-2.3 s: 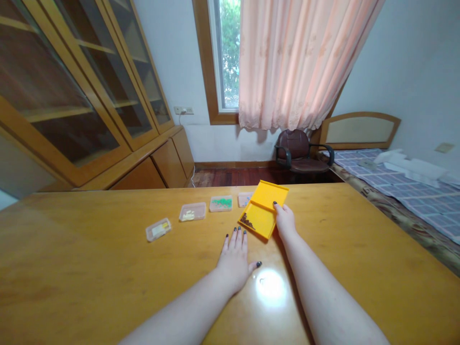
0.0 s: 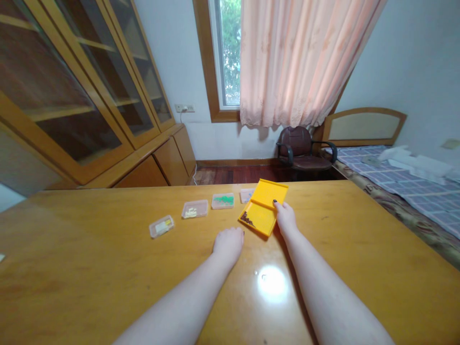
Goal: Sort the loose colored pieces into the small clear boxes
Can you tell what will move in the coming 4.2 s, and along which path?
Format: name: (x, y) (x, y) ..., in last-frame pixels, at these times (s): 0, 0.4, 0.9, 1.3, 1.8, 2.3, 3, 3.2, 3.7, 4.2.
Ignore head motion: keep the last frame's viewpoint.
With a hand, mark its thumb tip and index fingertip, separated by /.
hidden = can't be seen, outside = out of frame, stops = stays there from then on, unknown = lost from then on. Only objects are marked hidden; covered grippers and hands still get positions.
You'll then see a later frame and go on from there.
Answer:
left hand: (241, 233)/(238, 238) (239, 225)/(240, 231) (240, 238)/(227, 237) (244, 238)/(240, 242) (245, 238)/(242, 241) (247, 239)/(243, 240) (245, 232)/(243, 234) (246, 232)/(245, 234) stops

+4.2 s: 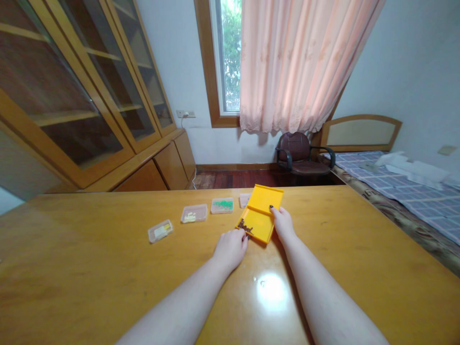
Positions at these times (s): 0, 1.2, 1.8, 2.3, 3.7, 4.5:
yellow hinged plastic case: (261, 213) (258, 213) (258, 213) (259, 214) (264, 210) (277, 203)
left hand: (246, 237)/(245, 241) (246, 239)/(245, 243) (249, 242)/(246, 243) (240, 228)/(241, 230) (244, 241)/(244, 231) (249, 254)/(243, 229)
right hand: (270, 206)/(268, 208) (268, 207)/(265, 208) (268, 207)/(267, 208) (267, 208)/(265, 209) (274, 205)/(272, 205) (289, 202)/(285, 201)

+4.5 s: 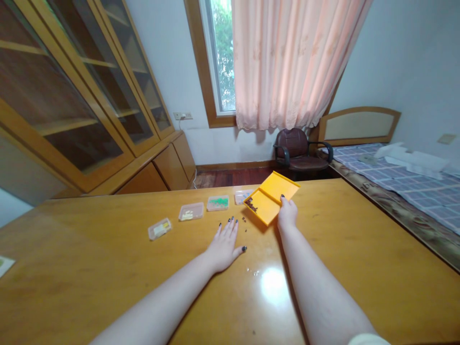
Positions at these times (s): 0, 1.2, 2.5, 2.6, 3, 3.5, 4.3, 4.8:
yellow hinged plastic case: (271, 198) (257, 207) (254, 211) stops
left hand: (244, 248)/(239, 224) (234, 238)/(236, 232) (248, 216)/(246, 217) (239, 217)/(241, 213) (218, 254)/(225, 247) (220, 254)/(223, 255) (221, 242)/(218, 247) (227, 221)/(227, 209)
right hand: (282, 196)/(279, 196) (266, 201)/(264, 202) (261, 203)/(258, 204) stops

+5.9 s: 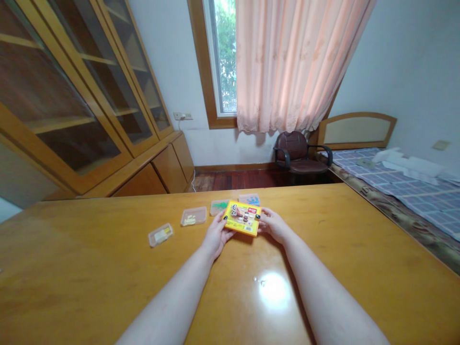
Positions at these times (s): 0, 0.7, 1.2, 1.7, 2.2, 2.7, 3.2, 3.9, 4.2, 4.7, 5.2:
yellow hinged plastic case: (242, 218) (240, 230) (238, 231) (241, 231) stops
clear box of blue pieces: (249, 200) (249, 200) (249, 200) (245, 204) (253, 205) (265, 201) (240, 222) stops
clear box of green pieces: (220, 206) (220, 206) (220, 206) (220, 206) (220, 206) (220, 206) (222, 206) (222, 206) (222, 207) (225, 209) (244, 217)
left hand: (229, 219)/(226, 209) (228, 224)/(228, 217) (228, 224)/(231, 219) (244, 241)/(248, 227) (241, 238)/(242, 221) (237, 229)/(239, 218) (215, 209)/(213, 200) (220, 213)/(219, 202) (222, 215)/(218, 203) (224, 216)/(223, 205) (241, 228)/(243, 213)
right hand: (256, 216)/(253, 210) (250, 232)/(250, 217) (253, 222)/(251, 215) (257, 206)/(255, 197) (258, 207)/(259, 197) (265, 205)/(272, 195) (247, 225)/(245, 209) (255, 206)/(253, 209) (256, 206)/(254, 209) (257, 205)/(254, 207) (260, 202)/(255, 206)

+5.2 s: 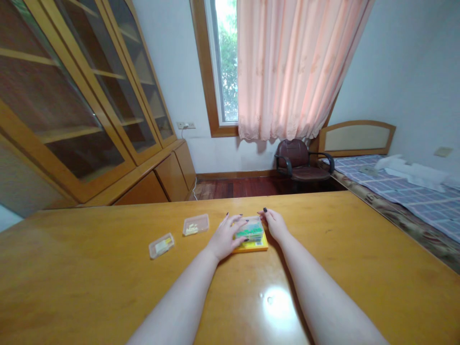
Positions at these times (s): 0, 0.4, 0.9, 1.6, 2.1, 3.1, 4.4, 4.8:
clear box of cream pieces: (195, 224) (194, 223) (218, 223) (242, 216) (250, 221) stops
small clear box with label: (162, 245) (162, 245) (162, 245) (162, 245) (162, 245) (205, 218) (221, 238) (218, 229)
left hand: (245, 238)/(247, 222) (207, 217)/(194, 211) (226, 226)/(224, 214) (241, 226)/(236, 214) (237, 224)/(234, 204) (209, 222)/(199, 213) (216, 254)/(223, 225) (222, 238)/(221, 222)

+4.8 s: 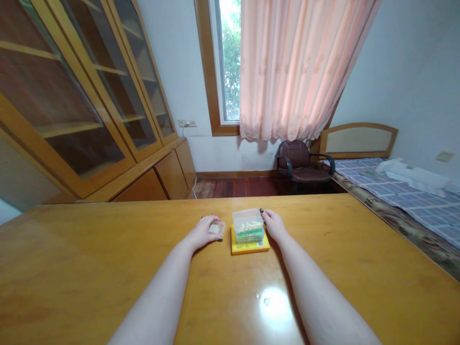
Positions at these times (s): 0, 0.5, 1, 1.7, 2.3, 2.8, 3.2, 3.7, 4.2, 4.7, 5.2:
yellow hinged plastic case: (250, 242) (250, 242) (250, 242) (250, 242) (250, 242) (249, 246) (249, 248) (270, 243) (306, 225) (310, 221) (312, 223)
clear box of blue pieces: (250, 240) (250, 240) (250, 240) (250, 240) (250, 240) (249, 243) (249, 246) (272, 242) (309, 225) (313, 221) (314, 222)
clear box of green pieces: (250, 233) (250, 233) (250, 233) (250, 233) (250, 233) (251, 237) (251, 240) (274, 237) (312, 218) (315, 215) (315, 215)
clear box of cream pieces: (248, 221) (248, 221) (248, 221) (248, 221) (248, 221) (250, 229) (251, 233) (275, 229) (315, 213) (318, 210) (319, 209)
small clear box with label: (216, 228) (218, 231) (210, 230) (245, 213) (248, 214) (250, 216) (252, 218) (277, 217) (318, 205) (321, 203) (322, 203)
left hand: (220, 238)/(220, 221) (223, 238)/(222, 228) (215, 239)/(217, 220) (251, 221)/(248, 205) (221, 214)/(219, 204) (220, 251)/(224, 238) (231, 261)/(229, 236) (231, 264)/(229, 239) (230, 262)/(230, 243) (230, 262)/(231, 242) (239, 259)/(239, 241)

